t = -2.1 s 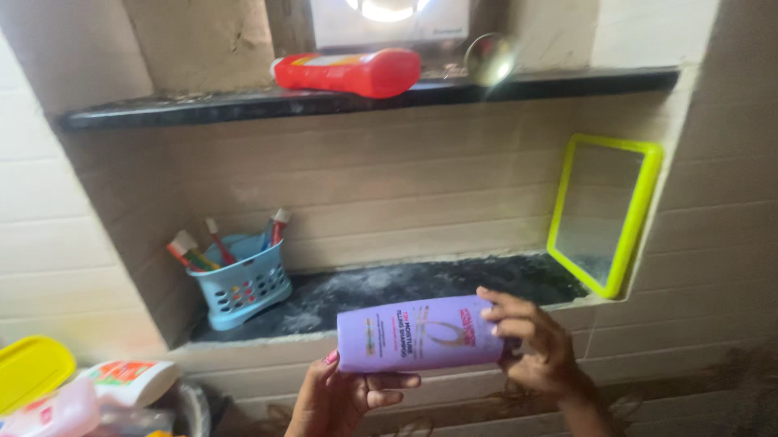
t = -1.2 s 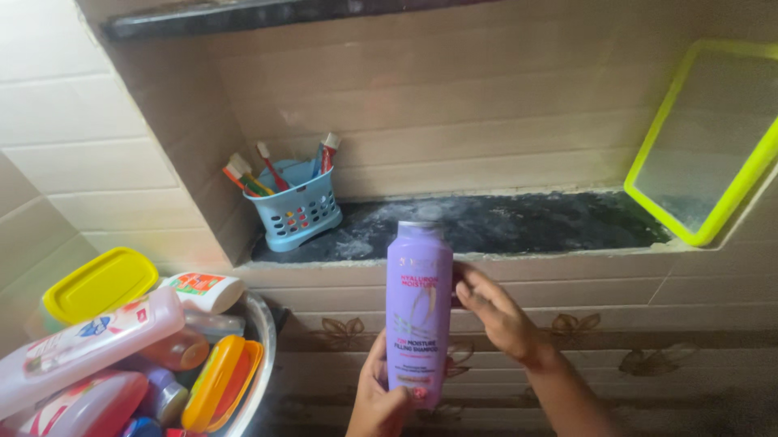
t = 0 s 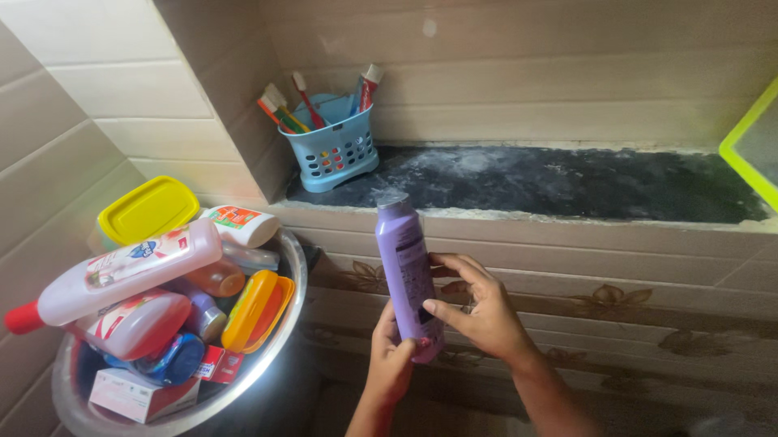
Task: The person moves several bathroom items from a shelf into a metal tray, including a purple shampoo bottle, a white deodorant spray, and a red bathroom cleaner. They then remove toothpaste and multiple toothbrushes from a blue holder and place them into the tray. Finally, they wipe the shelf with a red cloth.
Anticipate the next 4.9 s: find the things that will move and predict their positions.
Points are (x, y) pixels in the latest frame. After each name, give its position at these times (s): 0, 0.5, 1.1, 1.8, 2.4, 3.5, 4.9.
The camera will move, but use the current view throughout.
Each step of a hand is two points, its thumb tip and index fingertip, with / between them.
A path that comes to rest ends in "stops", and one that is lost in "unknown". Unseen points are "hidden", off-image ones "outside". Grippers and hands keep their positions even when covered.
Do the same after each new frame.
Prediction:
purple shampoo bottle: (408, 279) (429, 307) (430, 289) (409, 293) (426, 296) (368, 316) (212, 415)
left hand: (418, 342)/(412, 292) (405, 369)/(452, 321) (417, 348)/(416, 301) (403, 340)/(408, 309) (408, 339)/(419, 313) (377, 370)/(375, 333) outside/(212, 432)
right hand: (428, 305)/(429, 258) (458, 337)/(415, 294) (438, 330)/(428, 271) (435, 315)/(427, 280) (438, 332)/(411, 283) (383, 346)/(387, 288) (244, 432)/(219, 396)

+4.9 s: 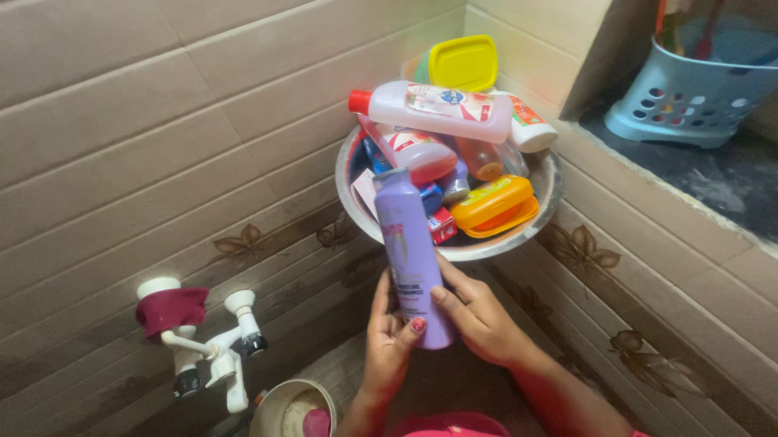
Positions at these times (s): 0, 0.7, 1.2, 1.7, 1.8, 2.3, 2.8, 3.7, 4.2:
purple shampoo bottle: (412, 259) (359, 187) (367, 184) (363, 179) (364, 179) (363, 172) (359, 164) (356, 163) (362, 156)
left hand: (422, 320)/(393, 267) (363, 218)/(338, 194) (376, 197)/(342, 173) (359, 193)/(336, 172) (352, 195)/(333, 175) (375, 203)/(351, 180) (365, 193)/(347, 172) (380, 199)/(337, 176) (381, 200)/(345, 172)
right hand: (437, 291)/(425, 249) (401, 261)/(399, 219) (399, 241)/(399, 206) (401, 246)/(400, 215) (402, 246)/(400, 215) (405, 248)/(402, 221) (407, 247)/(404, 226) (419, 248)/(418, 227) (420, 249)/(420, 228)

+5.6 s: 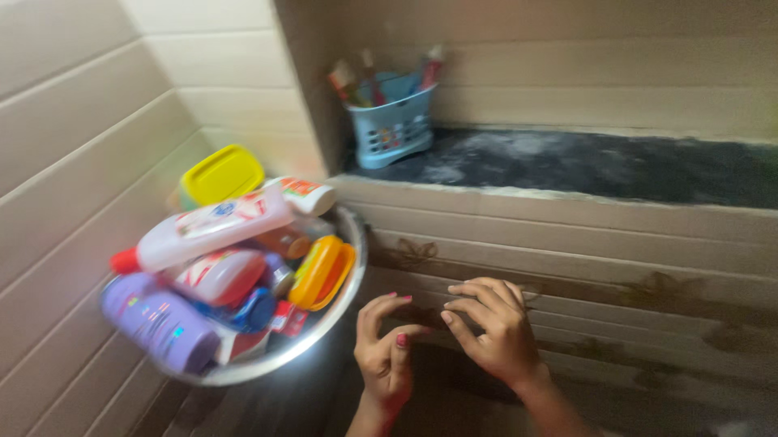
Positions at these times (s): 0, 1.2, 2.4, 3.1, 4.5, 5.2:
white and lavender spray can: hidden outside outside outside (531, 210) (459, 247)
left hand: (406, 334)/(424, 327) outside outside outside (499, 269)/(492, 248) (473, 280)/(461, 257)
right hand: (446, 315)/(452, 307) outside outside outside (530, 267)/(555, 214) (480, 302)/(485, 260)

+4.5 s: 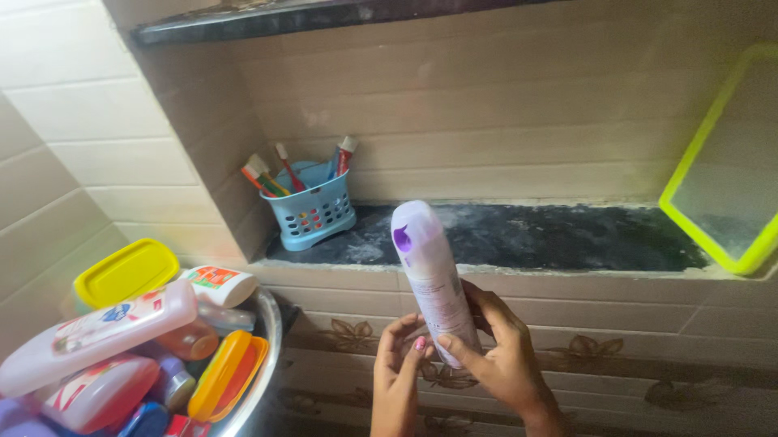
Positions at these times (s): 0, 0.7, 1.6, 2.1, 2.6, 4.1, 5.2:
white and lavender spray can: (435, 284) (372, 326) (327, 368) (313, 378) (269, 316) (156, 243) (160, 247)
left hand: (421, 341)/(416, 317) (397, 355)/(387, 331) (340, 382)/(344, 361) (338, 404)/(316, 372) (282, 419)/(244, 396) (257, 389)/(219, 362) (262, 388)/(213, 358)
right hand: (444, 339)/(461, 283) (402, 380)/(402, 335) outside/(365, 383) outside/(363, 376) (333, 345)/(322, 313) (203, 274)/(208, 245) (220, 273)/(227, 250)

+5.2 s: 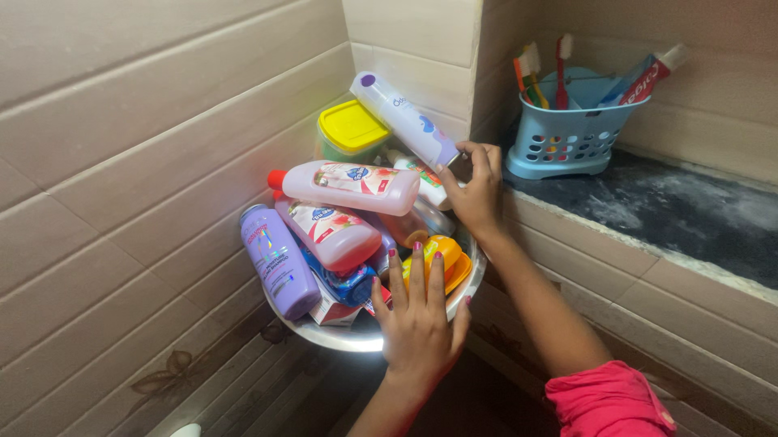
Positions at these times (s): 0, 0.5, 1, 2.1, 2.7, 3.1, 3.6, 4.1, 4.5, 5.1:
left hand: (463, 301)/(433, 252) (463, 301)/(433, 253) (459, 298)/(430, 253) (460, 298)/(433, 256) (458, 297)/(430, 256) (458, 299)/(432, 260) (490, 308)/(461, 258) (580, 304)/(557, 243) (733, 295)/(723, 207) outside
right hand: (442, 168)/(459, 147) (435, 168)/(456, 146) (452, 161)/(462, 147) (437, 182)/(452, 145) (439, 203)/(458, 162) (453, 234)/(465, 197) (487, 281)/(497, 233) (594, 295)/(623, 240) (742, 304)/outside unknown

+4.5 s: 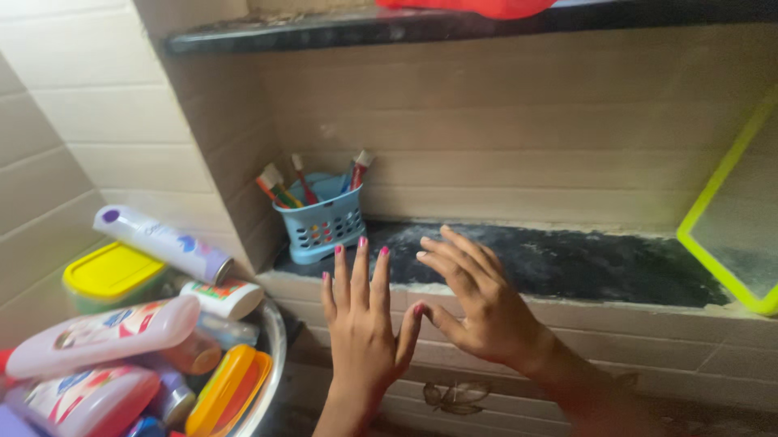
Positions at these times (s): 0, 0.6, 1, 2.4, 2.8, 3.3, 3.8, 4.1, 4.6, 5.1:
red bathroom cleaner bottle: (468, 6) (468, 6) outside outside outside (451, 15) (464, 81) (481, 124) (473, 228) (479, 287)
left hand: (419, 303)/(381, 251) (461, 104)/(415, 31) (454, 85)/(427, 8) (451, 82)/(426, 7) (454, 86)/(423, 18) (457, 93)/(453, 67) (471, 137)/(463, 115) (484, 194)/(471, 163) (475, 290)/(459, 257) (472, 349)/(459, 316)
right hand: (423, 308)/(422, 256) (528, 54)/outside outside (487, 17)/outside (488, 53)/outside (470, 126)/(524, 57) (477, 202)/(532, 151) (494, 252)/(546, 205) (527, 332)/(549, 283) (500, 370)/(500, 322)

